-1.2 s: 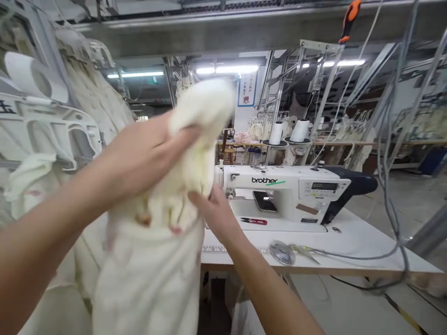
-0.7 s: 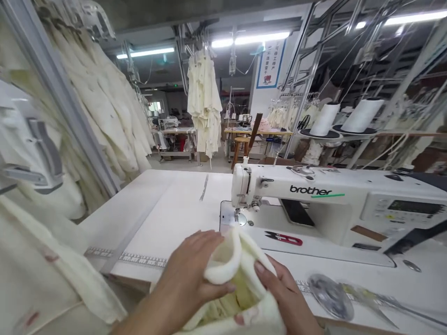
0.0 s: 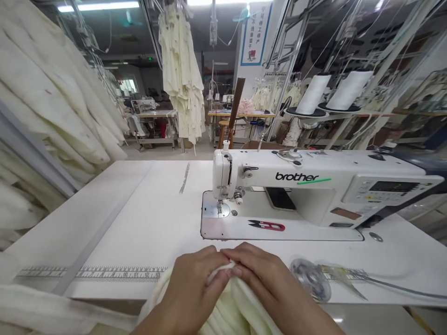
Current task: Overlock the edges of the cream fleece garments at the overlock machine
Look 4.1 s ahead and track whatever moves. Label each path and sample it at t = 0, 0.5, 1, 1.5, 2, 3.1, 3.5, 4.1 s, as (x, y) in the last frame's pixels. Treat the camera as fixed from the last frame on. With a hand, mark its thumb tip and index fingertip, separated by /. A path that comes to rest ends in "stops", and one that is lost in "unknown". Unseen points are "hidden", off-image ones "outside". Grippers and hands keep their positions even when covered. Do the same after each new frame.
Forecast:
cream fleece garment with red prints: (223, 305) (222, 311) (207, 288) (211, 257) (216, 253) (214, 255) (214, 257) (216, 241)
left hand: (225, 268)/(231, 277) (215, 276)/(226, 284) (207, 251)/(212, 236) (219, 213)/(217, 217) (216, 208)/(219, 211) (214, 206)/(216, 208) (214, 204)/(216, 205) (215, 204)/(218, 203)
right hand: (239, 268)/(224, 260) (217, 267)/(222, 278) (218, 257)/(213, 264) (223, 214)/(228, 221) (229, 210)/(230, 215) (229, 209)/(230, 213) (227, 206)/(228, 209) (238, 201)/(234, 213)

